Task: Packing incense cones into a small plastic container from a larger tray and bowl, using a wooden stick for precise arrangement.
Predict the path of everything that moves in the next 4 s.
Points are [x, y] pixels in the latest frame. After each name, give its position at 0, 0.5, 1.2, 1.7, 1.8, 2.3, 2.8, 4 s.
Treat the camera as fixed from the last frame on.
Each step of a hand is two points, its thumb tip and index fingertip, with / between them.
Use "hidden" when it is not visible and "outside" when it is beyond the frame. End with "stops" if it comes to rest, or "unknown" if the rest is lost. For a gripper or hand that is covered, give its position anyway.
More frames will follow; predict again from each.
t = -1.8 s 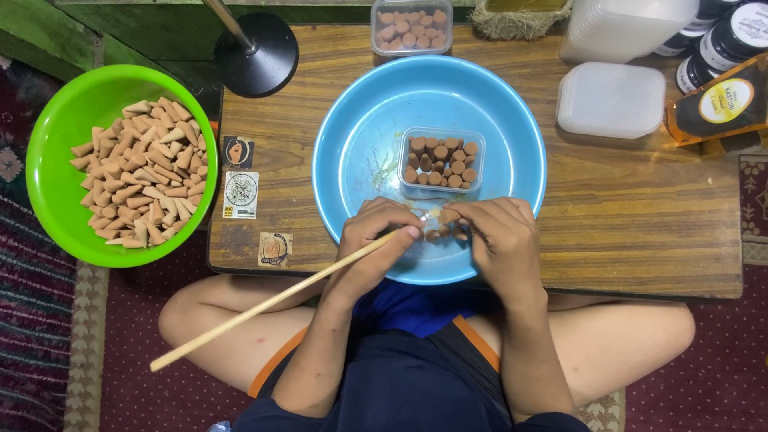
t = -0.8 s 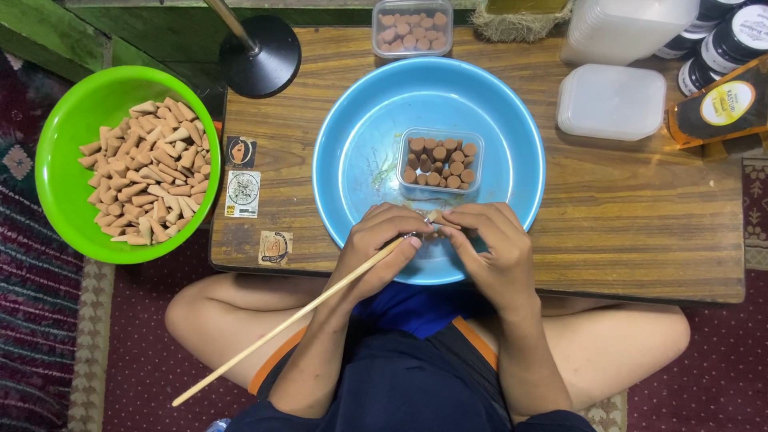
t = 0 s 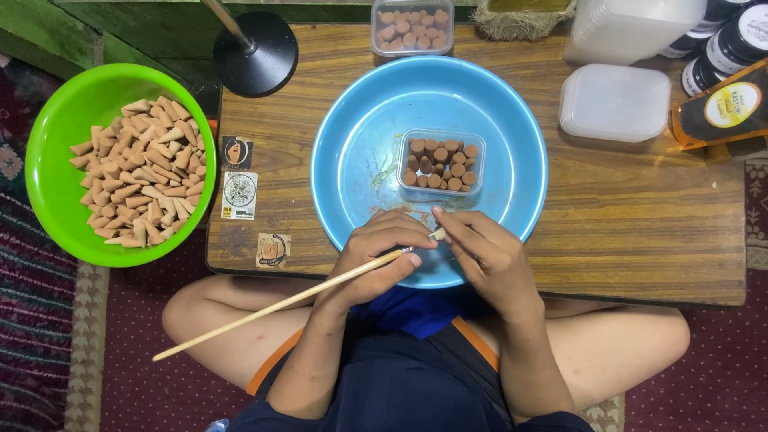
long wooden-handled paintbrush: [299, 296] [302, 295] [283, 291] [282, 290] [281, 290] [290, 291] [293, 298] [290, 312]

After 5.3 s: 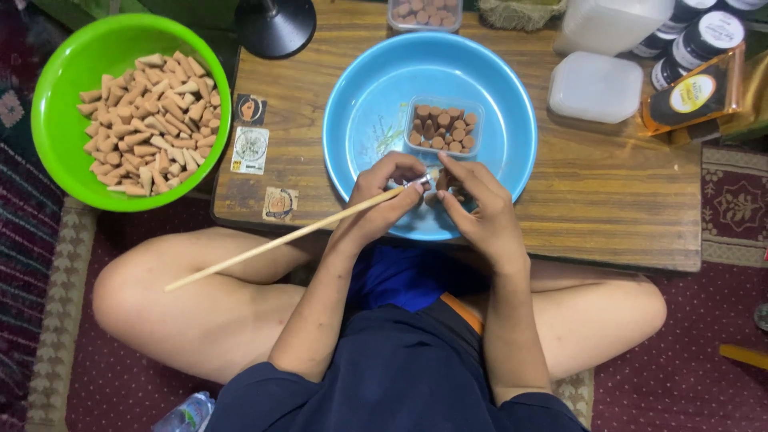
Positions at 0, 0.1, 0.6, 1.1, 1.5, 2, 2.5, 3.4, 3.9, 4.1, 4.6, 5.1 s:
long wooden-handled paintbrush: [301, 233] [307, 237] [294, 229] [304, 221] [308, 229] [312, 231] [300, 221] [279, 213] [297, 215] [281, 203] [292, 210] [295, 221]
left hand: [422, 189]/[427, 172] [429, 190]/[429, 178] [425, 177]/[426, 174] [421, 175]/[421, 171] [428, 177]/[427, 176] [423, 177]/[426, 175] [424, 178]/[427, 182] [430, 189]/[431, 198] [425, 185]/[429, 188] [428, 194]/[429, 202] [420, 181]/[425, 186] [420, 186]/[422, 181]
right hand: [441, 191]/[438, 152] [440, 190]/[437, 153] [444, 188]/[450, 146] [445, 177]/[439, 156] [439, 180]/[435, 160] [441, 177]/[436, 155] [439, 179]/[432, 159] [436, 190]/[444, 158] [432, 197]/[447, 162] [433, 196]/[447, 167] [428, 200]/[433, 178] [427, 192]/[434, 166]

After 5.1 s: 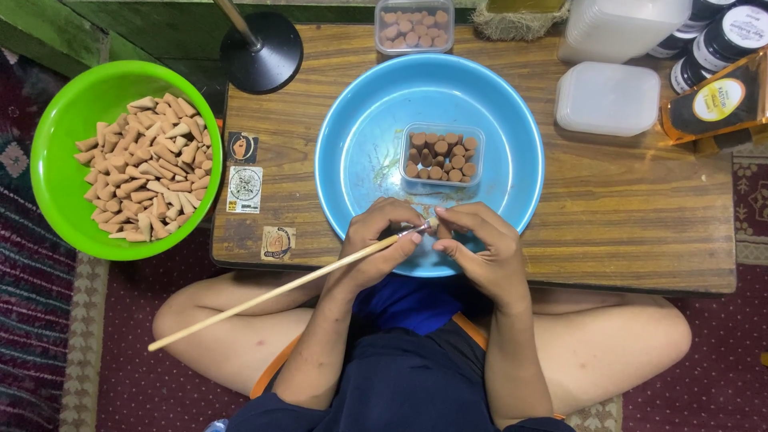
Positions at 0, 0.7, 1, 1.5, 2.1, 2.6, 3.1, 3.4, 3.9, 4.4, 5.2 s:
long wooden-handled paintbrush: [293, 284] [316, 304] [296, 287] [276, 282] [299, 290] [304, 272] [301, 272] [282, 266] [295, 270] [293, 275] [315, 284]
left hand: [421, 235]/[423, 230] [425, 240]/[428, 231] [418, 238]/[424, 242] [421, 245]/[417, 258] [420, 253]/[429, 241] [413, 239]/[429, 228] [425, 239]/[431, 239] [419, 233]/[423, 242] [419, 234]/[426, 236] [426, 242]/[430, 244] [422, 238]/[428, 227]
right hand: [430, 239]/[435, 213] [430, 236]/[437, 210] [441, 225]/[445, 207] [446, 224]/[450, 202] [438, 230]/[448, 200] [435, 231]/[443, 204] [438, 227]/[445, 202] [431, 234]/[441, 207] [438, 227]/[441, 209] [446, 222]/[450, 202] [435, 232]/[441, 206]

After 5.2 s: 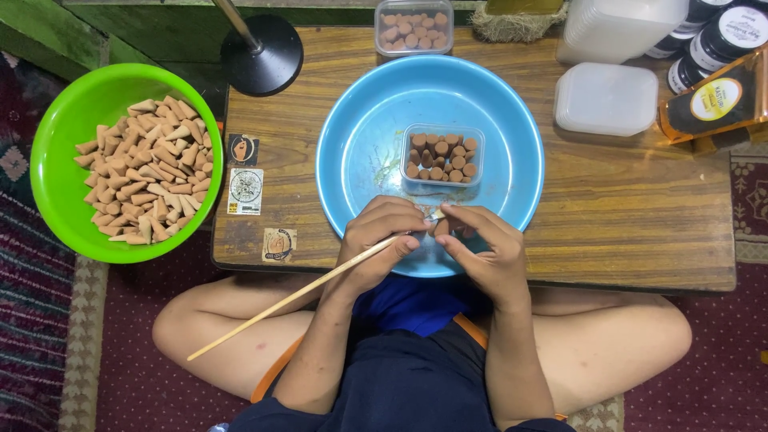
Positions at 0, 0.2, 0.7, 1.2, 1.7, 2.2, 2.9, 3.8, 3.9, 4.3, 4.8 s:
left hand: [422, 238]/[429, 227] [422, 239]/[428, 225] [421, 236]/[429, 229] [425, 238]/[432, 226] [428, 238]/[434, 227] [413, 232]/[420, 225] [411, 232]/[421, 225] [419, 240]/[424, 233] [425, 245]/[432, 234] [424, 247]/[431, 238] [428, 252]/[430, 243]
right hand: [435, 231]/[441, 206] [441, 227]/[445, 202] [445, 227]/[439, 211] [444, 227]/[442, 209] [445, 226]/[449, 221] [453, 220]/[460, 221] [445, 221]/[446, 205] [448, 220]/[446, 207] [447, 222]/[444, 209] [439, 224]/[450, 211] [437, 229]/[453, 213]

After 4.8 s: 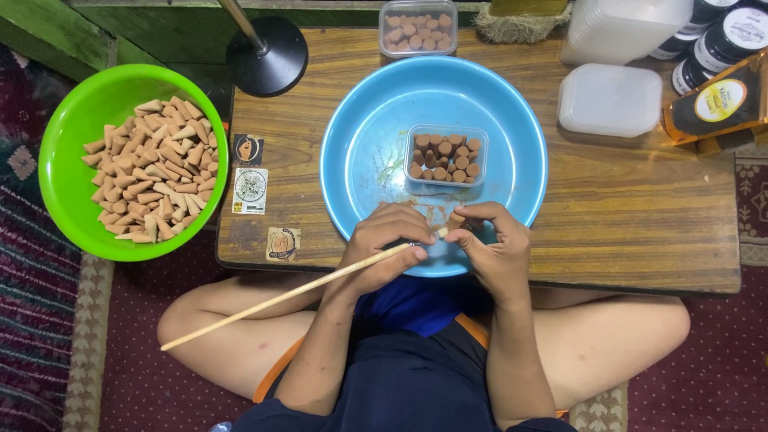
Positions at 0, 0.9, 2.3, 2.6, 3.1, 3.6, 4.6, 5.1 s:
long wooden-handled paintbrush: [305, 288] [335, 292] [327, 289] [332, 291] [327, 290] [322, 291] [314, 282] [316, 285]
left hand: [431, 252]/[433, 243] [437, 258]/[446, 227] [435, 252]/[449, 242] [436, 259]/[446, 234] [441, 261]/[452, 240] [433, 260]/[447, 244] stops
right hand: [440, 229]/[456, 213] [461, 214]/[453, 201] [474, 218]/[465, 204] [460, 220]/[455, 207] [470, 213]/[455, 206] [471, 217]/[461, 210] [456, 224]/[455, 199] [458, 227]/[464, 196]

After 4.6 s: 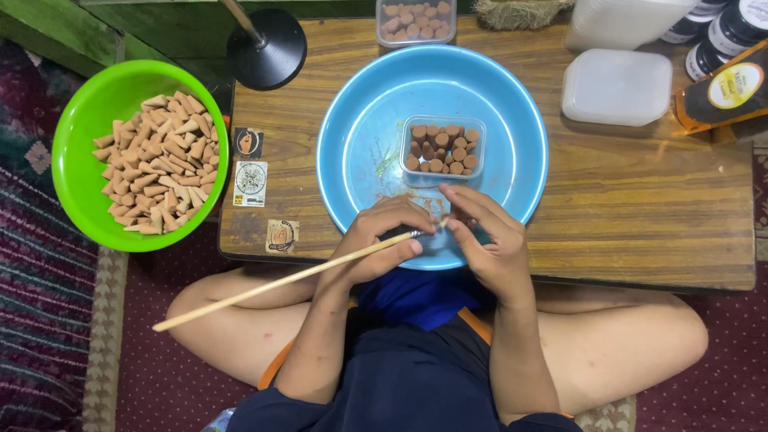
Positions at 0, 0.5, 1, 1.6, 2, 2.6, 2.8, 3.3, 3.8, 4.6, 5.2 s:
long wooden-handled paintbrush: [301, 275] [303, 277] [314, 289] [306, 278] [310, 281] [307, 282] [330, 281] [326, 281] [333, 289] [299, 282] [287, 276]
brown incense cone: [455, 214] [455, 211] [455, 214] [447, 213] [450, 210] [452, 211] [451, 210] [456, 210] [460, 208] [439, 216] [434, 217]
left hand: [426, 248]/[435, 233] [419, 248]/[433, 237] [423, 245]/[437, 234] [418, 243]/[428, 225] [427, 247]/[436, 232] [425, 247]/[433, 231] [421, 248]/[428, 216] [422, 243]/[436, 225] [425, 248]/[444, 229] [410, 240]/[416, 231] [400, 219]/[414, 216]
right hand: [446, 216]/[444, 190] [449, 219]/[455, 187] [449, 217]/[450, 196] [442, 216]/[441, 195] [446, 213]/[443, 190] [447, 212]/[445, 194] [446, 215]/[447, 195] [455, 211]/[451, 197] [458, 211]/[454, 192] [435, 221]/[438, 205] [436, 216]/[433, 202]

